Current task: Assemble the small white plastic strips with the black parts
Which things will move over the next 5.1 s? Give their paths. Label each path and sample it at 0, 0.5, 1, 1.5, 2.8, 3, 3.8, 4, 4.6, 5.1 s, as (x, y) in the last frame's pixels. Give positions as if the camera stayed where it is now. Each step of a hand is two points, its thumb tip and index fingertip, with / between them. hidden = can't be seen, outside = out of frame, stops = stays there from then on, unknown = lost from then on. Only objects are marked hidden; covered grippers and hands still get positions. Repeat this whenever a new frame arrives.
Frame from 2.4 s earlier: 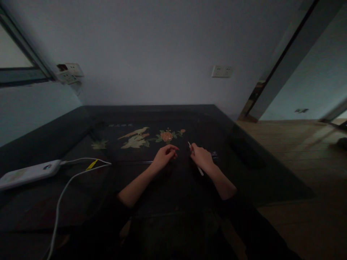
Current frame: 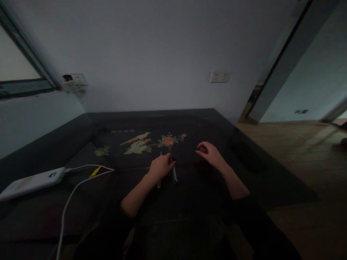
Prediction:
clear plastic razor cap: (213, 159) (212, 159) (187, 164) stops
left hand: (174, 162)/(171, 162) (174, 165)/(172, 164) (174, 164)/(172, 163) (173, 164)/(171, 163) (158, 145)/(151, 151) (153, 146)/(148, 150) (156, 147)/(152, 151) stops
right hand: (197, 153)/(198, 149) (208, 166)/(206, 158) (183, 174)/(180, 163) (182, 172)/(180, 162) (194, 150)/(199, 151) (201, 147)/(209, 151) (196, 147)/(203, 151) (194, 149)/(201, 152) stops

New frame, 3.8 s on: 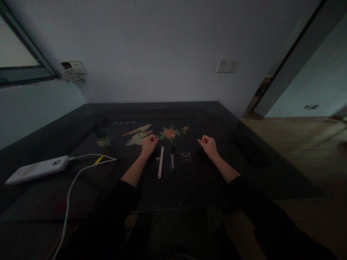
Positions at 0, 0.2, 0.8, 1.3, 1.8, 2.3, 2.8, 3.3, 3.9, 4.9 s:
black and silver razor handle: (172, 161) (172, 161) (172, 161) (172, 161) (172, 161) (172, 161) (172, 161) (172, 161) (171, 161) (183, 149)
small black razor cartridge: (173, 148) (173, 148) (173, 148) (173, 148) (173, 148) (173, 148) (173, 148) (173, 148) hidden (173, 136)
left hand: (157, 139)/(153, 142) (158, 139)/(154, 143) (159, 139)/(154, 143) (159, 140)/(155, 143) (159, 140)/(155, 143) (157, 138)/(152, 142) (164, 141)/(161, 141) (173, 153)/(168, 156) (175, 154)/(170, 157) (180, 143)/(178, 147)
right hand: (198, 140)/(206, 144) (196, 141)/(203, 145) (195, 142)/(202, 145) (195, 142)/(202, 145) (195, 143)/(202, 145) (195, 143)/(202, 145) (195, 143)/(201, 145) (194, 144)/(200, 146) (195, 144)/(200, 146) (188, 142)/(187, 140)

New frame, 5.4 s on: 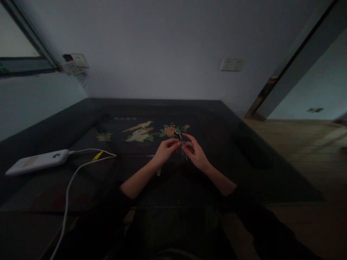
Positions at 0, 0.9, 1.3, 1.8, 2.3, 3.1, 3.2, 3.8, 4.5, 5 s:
black and silver razor handle: (183, 147) (185, 145) (188, 143) (189, 143) (190, 144) (191, 144) (191, 144) (191, 144) (191, 144) (192, 141)
left hand: (183, 143)/(183, 144) (184, 144)/(181, 148) (183, 143)/(181, 139) (179, 139)/(179, 135) (180, 141)/(180, 136) (180, 143)/(180, 136) (181, 142)/(180, 136) (180, 143)/(180, 136) (180, 142)/(180, 137) (177, 138)/(176, 134)
right hand: (182, 148)/(182, 136) (183, 149)/(180, 136) (186, 146)/(184, 135) (187, 146)/(183, 137) (187, 147)/(184, 137) (188, 146)/(183, 138) (188, 146)/(183, 139) (189, 146)/(183, 138) stops

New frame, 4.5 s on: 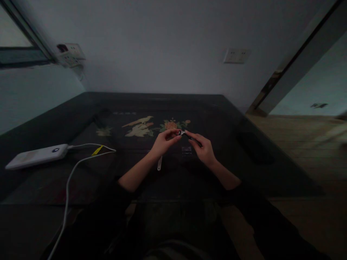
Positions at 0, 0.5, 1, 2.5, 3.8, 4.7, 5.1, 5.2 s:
white cleaning brush: (160, 160) (160, 160) (160, 160) (160, 160) (187, 124) (183, 138) stops
black and silver razor handle: (192, 139) (193, 136) (193, 140) (173, 152) stops
small black razor cartridge: (179, 132) (176, 129) (172, 127) (160, 132) (167, 129) (174, 132) (172, 129) (173, 129)
left hand: (181, 137)/(181, 131) (177, 133)/(177, 129) (174, 131)/(172, 126) (164, 134)/(161, 129) (169, 134)/(168, 127) (173, 137)/(177, 130) (170, 134)/(174, 127) (171, 134)/(174, 127)
right hand: (190, 141)/(185, 132) (191, 139)/(189, 129) (190, 136)/(190, 135) (171, 146)/(172, 145) (187, 131)/(181, 132) (185, 142)/(179, 146) (186, 142)/(180, 141) (186, 142)/(180, 141)

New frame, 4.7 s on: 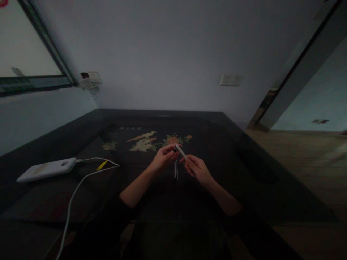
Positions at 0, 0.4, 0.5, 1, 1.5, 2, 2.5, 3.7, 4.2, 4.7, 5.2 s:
right hand: (186, 158)/(181, 162) (186, 158)/(181, 157) (186, 158)/(181, 157) (186, 157)/(181, 156) (187, 157)/(181, 155) (187, 156)/(182, 155) (188, 156)/(182, 154) (186, 158)/(181, 157) (187, 157)/(183, 155) (184, 161)/(178, 160) (185, 159)/(179, 159)

